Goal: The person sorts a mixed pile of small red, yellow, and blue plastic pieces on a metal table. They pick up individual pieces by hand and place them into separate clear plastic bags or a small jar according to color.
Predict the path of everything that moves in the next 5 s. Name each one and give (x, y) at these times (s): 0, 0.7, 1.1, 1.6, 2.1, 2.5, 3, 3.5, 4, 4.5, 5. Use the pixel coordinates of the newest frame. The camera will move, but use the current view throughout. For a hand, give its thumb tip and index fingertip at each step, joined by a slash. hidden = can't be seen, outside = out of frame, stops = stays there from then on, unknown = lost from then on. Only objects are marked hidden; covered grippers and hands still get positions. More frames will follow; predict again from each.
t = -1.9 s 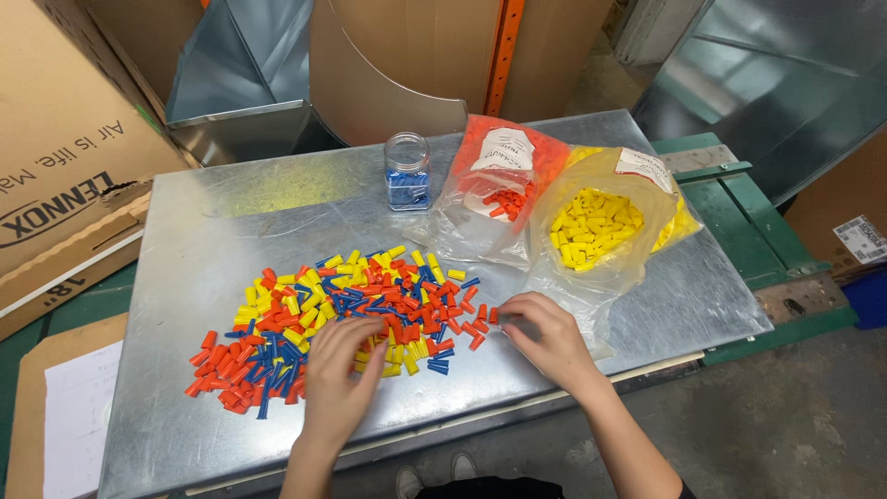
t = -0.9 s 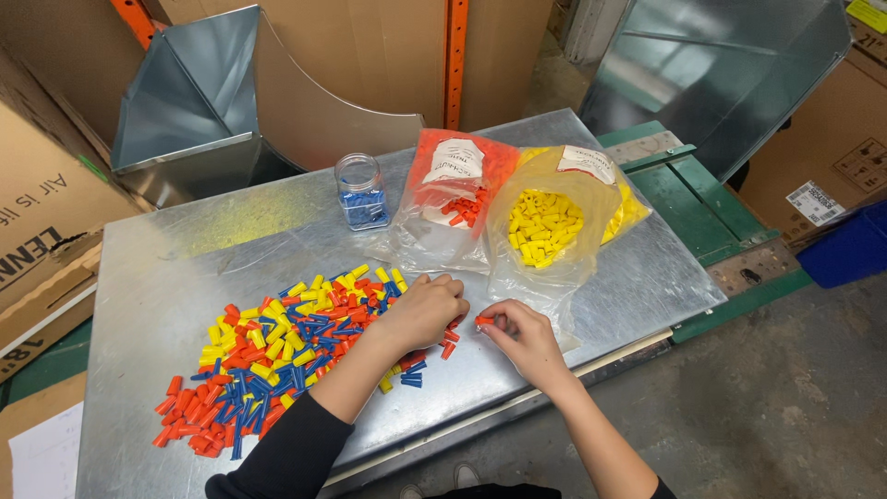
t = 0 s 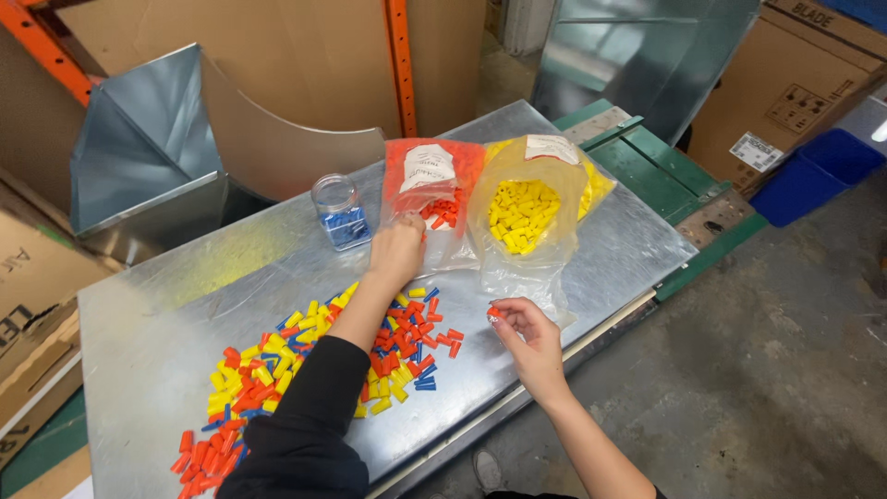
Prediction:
red wire nut: (493, 312) (437, 258) (441, 243) (424, 221) hidden hidden hidden hidden hidden hidden hidden
red wire nut: hidden hidden hidden hidden hidden hidden hidden (426, 322) (394, 250) (426, 243) hidden
red wire nut: hidden hidden hidden hidden hidden hidden hidden hidden (450, 343) (453, 294) hidden
left hand: (420, 242)/(419, 234) (436, 268)/(441, 250) (440, 248)/(444, 239) (428, 226)/(429, 219) (433, 237)/(433, 223) (415, 280)/(418, 268) (387, 339)/(394, 326) (433, 329)/(431, 310) (400, 254)/(399, 246) (401, 252)/(401, 239) (315, 355)/(314, 344)
right hand: (493, 319)/(494, 304) (445, 259)/(453, 248) (453, 248)/(460, 234) (495, 278)/(500, 260) (509, 290)/(514, 275) (465, 348)/(457, 328) (453, 345)/(451, 337) (443, 325)/(440, 318) (451, 352)/(451, 341) (449, 303)/(447, 293) (412, 232)/(405, 224)

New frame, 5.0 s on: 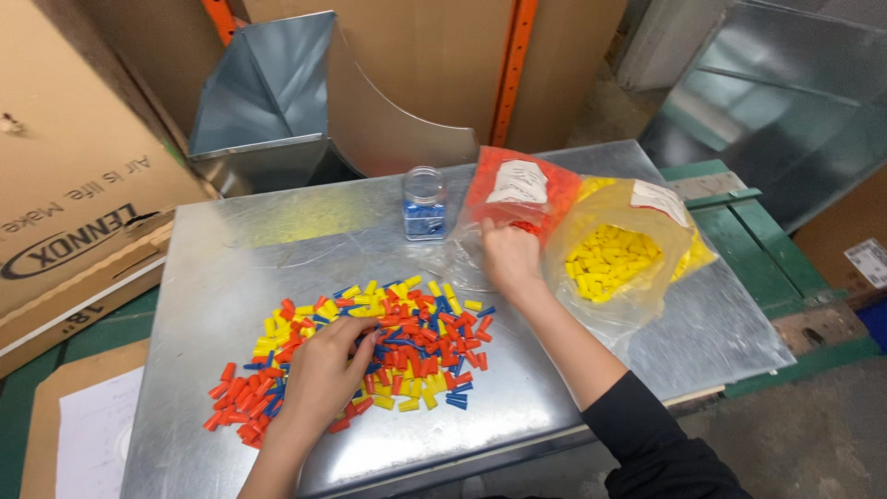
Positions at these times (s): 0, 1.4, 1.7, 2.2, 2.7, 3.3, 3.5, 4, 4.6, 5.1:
yellow wire nut: (473, 305) (604, 294) hidden hidden hidden hidden hidden hidden hidden hidden
red wire nut: hidden hidden hidden hidden (479, 304) (497, 250) (494, 256) hidden hidden hidden
blue plastic wall anchor: (486, 310) (486, 310) (486, 310) (486, 310) (487, 319) (512, 332) (499, 293) (422, 177) hidden hidden
left hand: (375, 338)/(375, 326) (479, 336)/(483, 324) (496, 318)/(495, 305) (489, 317)/(490, 308) (480, 309)/(481, 303) (494, 253)/(486, 245) (468, 260)/(465, 253) (314, 364)/(315, 356) (390, 367)/(391, 355) (463, 392)/(463, 382)
right hand: (493, 244)/(489, 234) (606, 303)/(614, 296) (601, 317)/(601, 306) (519, 368)/(515, 364) (500, 329)/(496, 320) (522, 338)/(517, 329) (511, 301)/(507, 289) (424, 183)/(423, 175) (477, 316)/(468, 312) (476, 416)/(475, 410)

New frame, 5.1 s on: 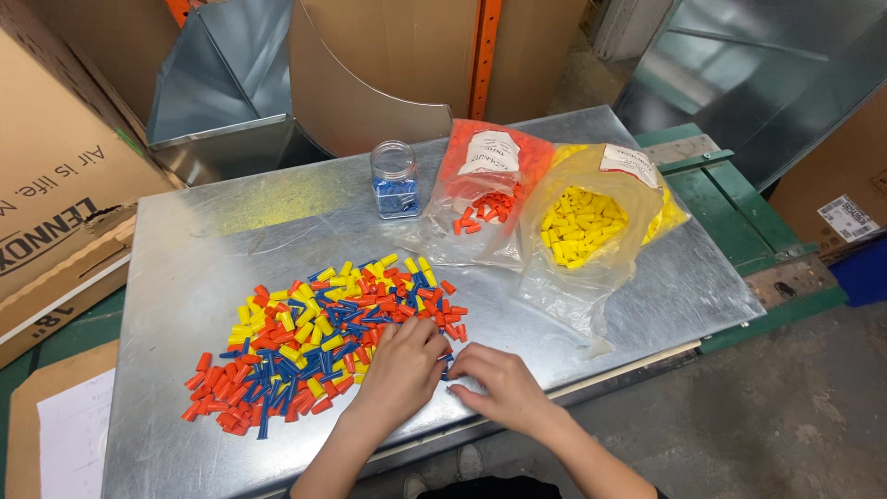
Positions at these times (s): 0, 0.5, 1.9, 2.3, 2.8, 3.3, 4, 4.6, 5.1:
blue plastic wall anchor: hidden (441, 356) (414, 168) (382, 165) hidden hidden hidden hidden hidden
blue plastic wall anchor: hidden hidden hidden hidden hidden hidden hidden (402, 331) (387, 152)
blue plastic wall anchor: hidden hidden hidden hidden hidden hidden hidden (431, 337) (454, 279)
left hand: (442, 362)/(441, 352) (431, 380)/(428, 375) (372, 176)/(374, 168) (326, 228)/(332, 224) (316, 266)/(319, 255) (367, 332)/(376, 320) (438, 375)/(436, 362) (394, 339)/(397, 338) (381, 165)/(379, 158)
right hand: (454, 384)/(453, 378) (452, 375)/(443, 366) (421, 181)/(425, 172) (389, 164)/(392, 159) (391, 180)/(386, 169) (456, 288)/(449, 281) (461, 354)/(452, 350) (446, 338)/(445, 329) (459, 287)/(460, 278)

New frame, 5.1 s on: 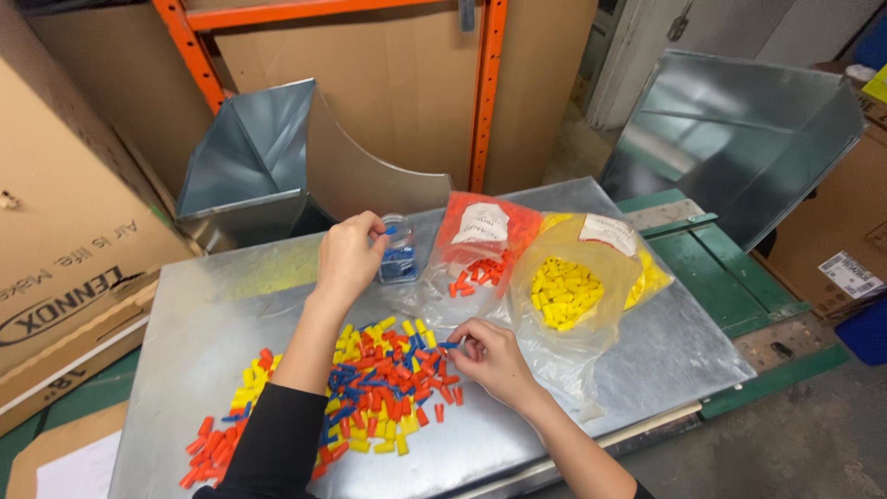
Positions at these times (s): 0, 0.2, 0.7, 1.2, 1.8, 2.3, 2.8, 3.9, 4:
blue plastic wall anchor: (448, 345) (438, 288) (394, 223) hidden hidden hidden hidden hidden hidden
red wire nut: (459, 395) (459, 395) (459, 395) (459, 395) (459, 395) (456, 398) (469, 396) (448, 291) (447, 292)
left hand: (382, 241)/(380, 235) (388, 235)/(388, 231) (368, 249)/(375, 243) (319, 337)/(325, 332) (389, 420)/(393, 410) (439, 423)/(436, 411) (425, 410)/(435, 398) (374, 345)/(381, 332) (355, 366)/(361, 353)
right hand: (453, 353)/(453, 344) (443, 295)/(443, 283) (397, 225)/(396, 220) (392, 250)/(387, 246) (475, 395)/(467, 386) (454, 407)/(452, 390) (470, 406)/(467, 399) (448, 299)/(446, 285) (450, 293)/(450, 284)

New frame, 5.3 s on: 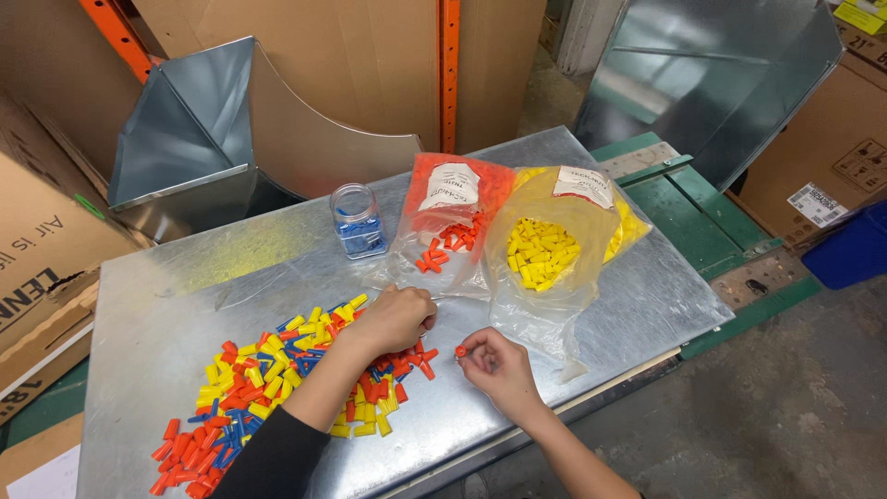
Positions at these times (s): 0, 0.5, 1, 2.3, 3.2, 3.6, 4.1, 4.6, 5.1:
red wire nut: (460, 352) (475, 339) (458, 300) hidden hidden hidden hidden hidden hidden
red wire nut: hidden hidden hidden (431, 358) (445, 336) (446, 344) (425, 267) hidden hidden
left hand: (415, 323)/(423, 332) (437, 284)/(442, 284) (431, 250)/(432, 245) (402, 393)/(421, 379) (401, 356)/(404, 348) (409, 270)/(412, 263) (373, 293)/(377, 283) (302, 354)/(308, 344) (378, 310)/(389, 301)
right hand: (460, 363)/(463, 355) (474, 350)/(479, 342) (458, 312)/(460, 302) (438, 362)/(433, 355) (438, 346)/(440, 329) (448, 346)/(445, 339) (426, 272)/(425, 264) (404, 295)/(405, 288) (394, 317)/(402, 307)

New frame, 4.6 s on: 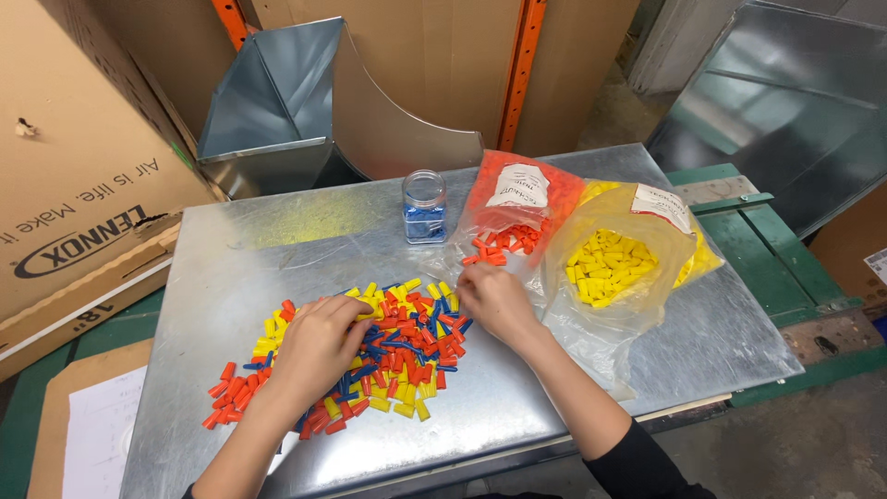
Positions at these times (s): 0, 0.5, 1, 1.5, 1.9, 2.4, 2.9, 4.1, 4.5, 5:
yellow wire nut: (453, 301) (449, 300) (476, 308) (613, 282) hidden hidden hidden hidden hidden hidden
yellow wire nut: (445, 288) (445, 292) (446, 296) (453, 292) (575, 310) hidden hidden hidden hidden hidden
blue plastic wall anchor: hidden hidden hidden hidden hidden hidden (474, 329) (596, 296) (590, 292) (590, 292)
red wire nut: hidden hidden hidden hidden hidden hidden hidden (467, 327) (467, 327) (449, 303)
left hand: (366, 323)/(372, 315) (438, 295)/(450, 289) (442, 300)/(454, 292) (449, 299)/(457, 288) (570, 319)/(575, 305) (597, 292)/(602, 290) (413, 327)/(418, 315) (453, 312)/(461, 307) (445, 311)/(456, 308) (433, 301)/(441, 294)
right hand: (464, 285)/(465, 279) (448, 305)/(457, 297) (477, 317)/(477, 300) (612, 294)/(621, 278) (612, 315)/(618, 295) (603, 361)/(592, 352) (500, 352)/(491, 341) (594, 306)/(597, 294) (529, 338)/(523, 327) (457, 313)/(453, 297)

